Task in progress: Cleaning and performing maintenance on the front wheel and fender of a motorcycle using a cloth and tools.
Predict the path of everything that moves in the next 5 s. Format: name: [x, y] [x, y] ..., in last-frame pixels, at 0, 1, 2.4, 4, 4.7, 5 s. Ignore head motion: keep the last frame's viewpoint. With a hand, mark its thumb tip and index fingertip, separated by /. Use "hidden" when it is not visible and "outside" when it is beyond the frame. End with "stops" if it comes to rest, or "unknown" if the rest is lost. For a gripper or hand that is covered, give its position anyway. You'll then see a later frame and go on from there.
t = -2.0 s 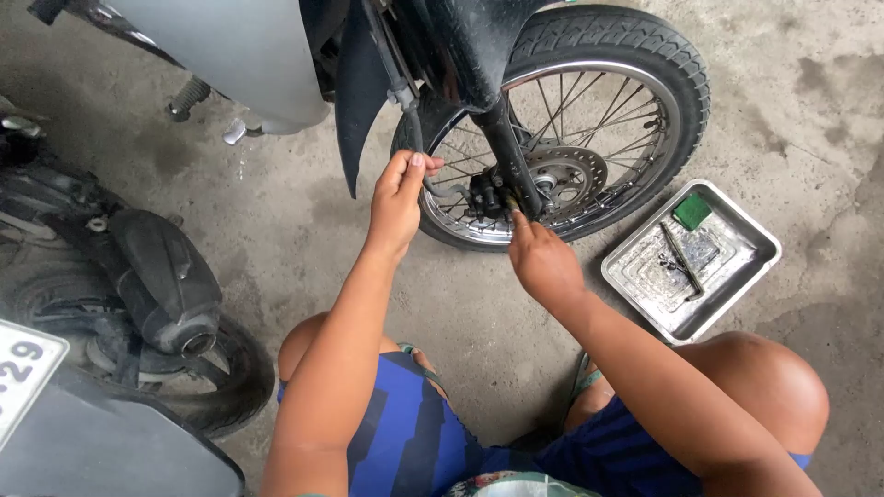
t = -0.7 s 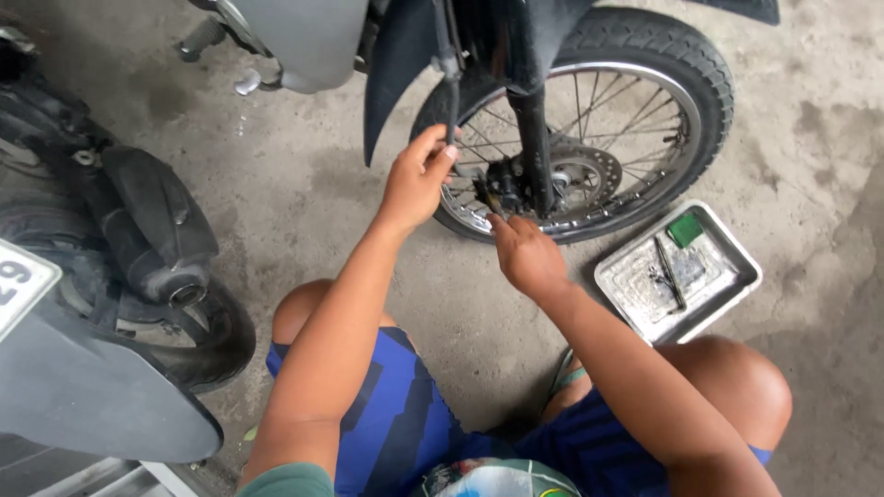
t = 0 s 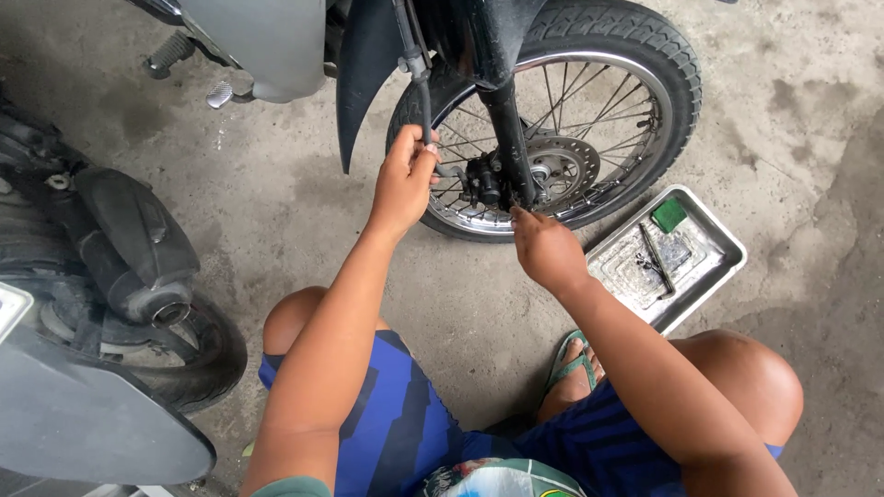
small cleaning brush: [512, 203] [522, 217] [623, 291] stops
olive-brown cloth: hidden hidden outside [652, 153] [474, 240] [451, 288]
left hand: [428, 149]/[434, 141] [430, 146]/[438, 138] [434, 146]/[438, 128] [521, 280]/[523, 263] [346, 188]/[340, 222] [368, 259]/[337, 277]
right hand: [518, 231]/[512, 215] [525, 249]/[523, 233] [701, 461]/[734, 489] [755, 96]/[781, 66] [575, 301]/[575, 283] [541, 347]/[556, 338]

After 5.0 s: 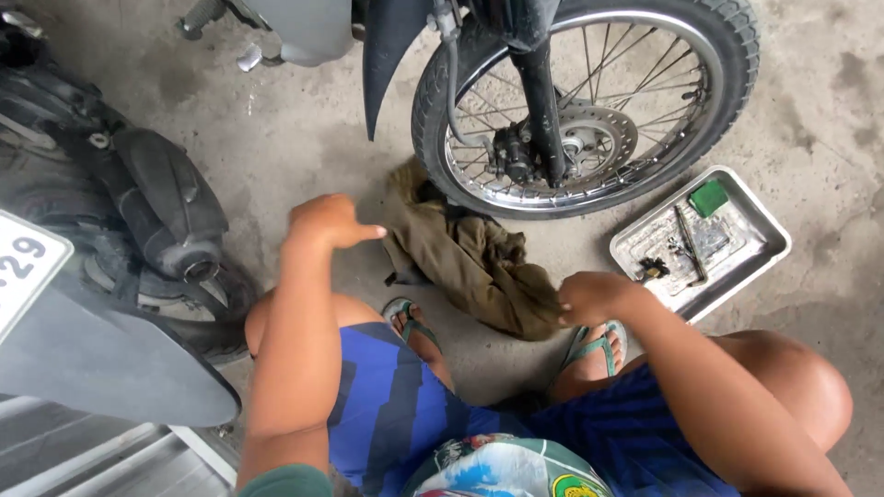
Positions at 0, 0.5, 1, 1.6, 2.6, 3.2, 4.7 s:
olive-brown cloth: [470, 260] [486, 300] [494, 318] [505, 313] [526, 215] [513, 224] [517, 216]
left hand: [386, 224]/[355, 241] [476, 262]/[478, 244] [499, 247]/[485, 237] [514, 263]/[513, 257] [490, 85]/[480, 89] [508, 113]/[493, 98] [457, 106]/[453, 93]
right hand: [557, 324]/[573, 316] [550, 403]/[550, 383] [545, 344]/[539, 318] [545, 256]/[553, 254] [552, 91]/[576, 57] [521, 122]/[558, 82] [565, 47]/[564, 49]

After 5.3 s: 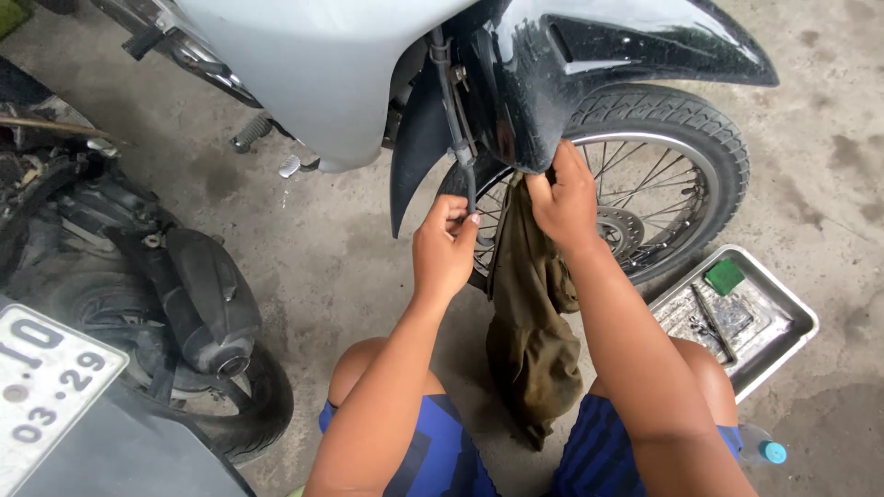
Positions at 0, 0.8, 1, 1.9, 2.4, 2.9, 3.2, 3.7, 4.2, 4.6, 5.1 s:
olive-brown cloth: [532, 311] [531, 333] [516, 331] [520, 304] [490, 325] [516, 296] [511, 299] [499, 329] [511, 322] [517, 332] [532, 323]
left hand: [473, 217]/[468, 205] [540, 211]/[518, 184] [529, 209]/[513, 186] [441, 191]/[435, 184] [433, 189]/[421, 183] [426, 196]/[423, 191] [422, 195]/[421, 190] [431, 200]/[422, 198] [440, 205]/[431, 202] [439, 211]/[430, 208] [442, 217]/[435, 215]
right hand: [541, 159]/[533, 143] [560, 147]/[562, 155] [532, 177]/[540, 141] [519, 185]/[514, 150] [510, 162]/[545, 141] [523, 184]/[512, 142] [504, 170]/[514, 136] [497, 201]/[505, 161] [532, 208]/[510, 184] [544, 212]/[551, 181] [558, 226]/[567, 206]

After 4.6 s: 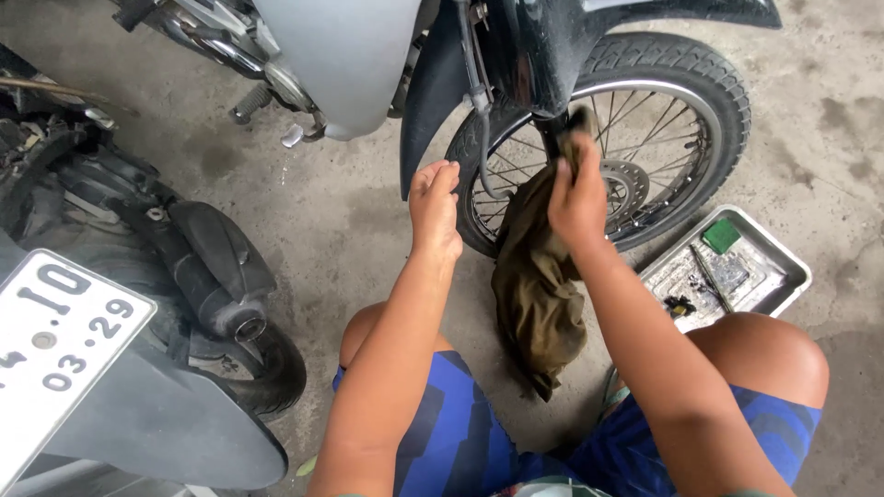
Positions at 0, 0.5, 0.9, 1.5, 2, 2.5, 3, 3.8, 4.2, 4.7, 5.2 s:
olive-brown cloth: [536, 283] [548, 277] [552, 276] [591, 307] [558, 311] [549, 306] [549, 303] [558, 297] [556, 300] [550, 298] [543, 303]
left hand: [459, 164]/[448, 164] [460, 172]/[451, 172] [462, 182]/[455, 183] [472, 201]/[466, 196] [460, 197]/[454, 192] [462, 193]/[457, 191] [468, 194]/[464, 191] [499, 194]/[477, 183] [496, 192]/[477, 182] [470, 188]/[480, 183] [440, 188]/[475, 187]
right hand: [560, 164]/[568, 132] [572, 181]/[581, 159] [580, 208]/[586, 192] [540, 263]/[542, 244] [588, 228]/[602, 209] [567, 232]/[587, 207] [564, 233]/[585, 206] [584, 205]/[592, 194] [592, 189]/[593, 179] [587, 189]/[597, 184] [596, 221]/[604, 219]

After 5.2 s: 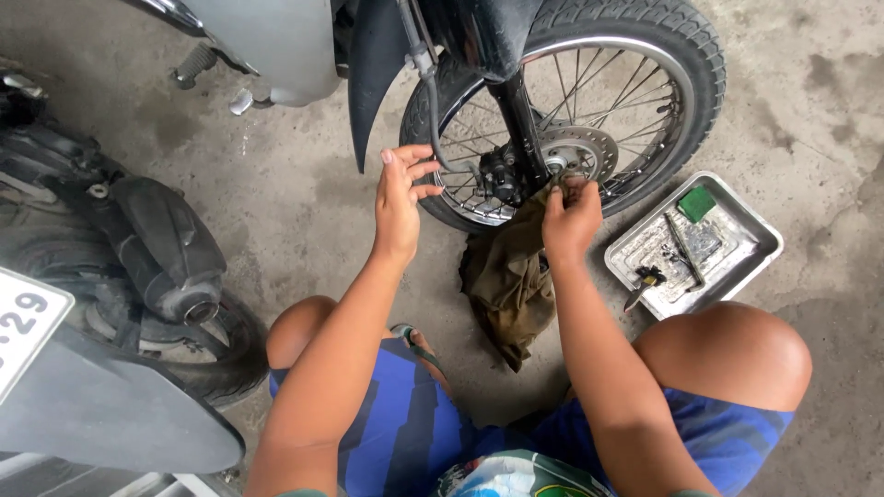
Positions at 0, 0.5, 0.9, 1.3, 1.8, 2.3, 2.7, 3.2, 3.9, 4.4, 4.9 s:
left hand: [384, 156]/[427, 154] [381, 153]/[430, 153] [385, 153]/[434, 153] [385, 155]/[437, 154] [384, 155]/[436, 156] [383, 159]/[439, 160] [382, 161]/[446, 160] [378, 155]/[449, 149] [371, 156]/[452, 151] [381, 159]/[463, 165] [375, 156]/[457, 168]
right hand: [562, 190]/[570, 187] [541, 198]/[552, 187] [536, 211]/[556, 183] [536, 206]/[552, 182] [530, 219]/[534, 210] [530, 218]/[533, 210] [543, 211]/[558, 206] [539, 216]/[539, 210] [491, 227]/[507, 183] [488, 230]/[509, 172] [487, 227]/[519, 181]

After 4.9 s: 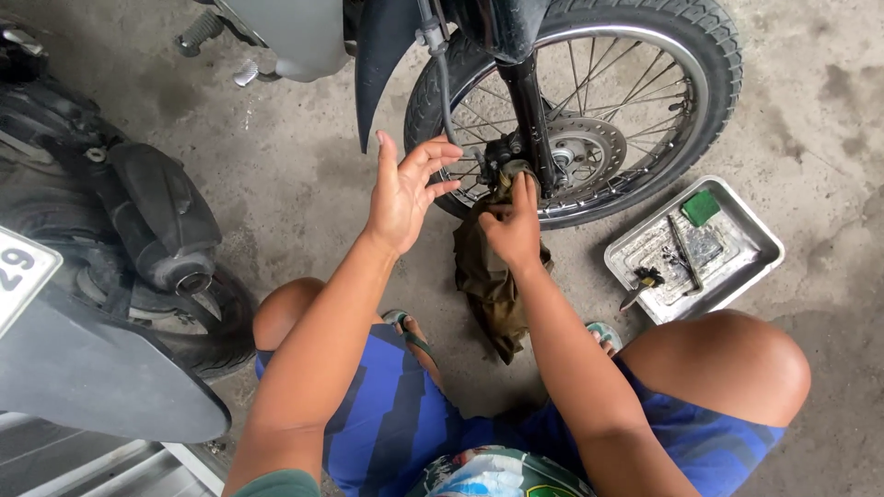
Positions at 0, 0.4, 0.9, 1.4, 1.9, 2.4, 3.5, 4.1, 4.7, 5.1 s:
olive-brown cloth: [488, 273] [487, 278] [490, 278] [484, 275] [485, 272] [482, 286] [485, 259] [495, 249] [496, 252] [493, 264]
left hand: [376, 134]/[459, 152] [371, 132]/[444, 139] [357, 143]/[419, 150] [350, 146]/[414, 148] [373, 155]/[433, 162] [434, 167]/[466, 187] [458, 135]/[479, 153] [455, 117]/[490, 142] [429, 160]/[469, 168] [441, 162]/[487, 180]
right hand: [487, 217]/[521, 171] [510, 203]/[521, 181] [516, 198]/[529, 185] [502, 198]/[523, 179] [503, 181]/[521, 175] [494, 212]/[501, 201] [574, 236]/[565, 215] [582, 258]/[577, 245] [575, 258]/[567, 240] [577, 266]/[565, 246]

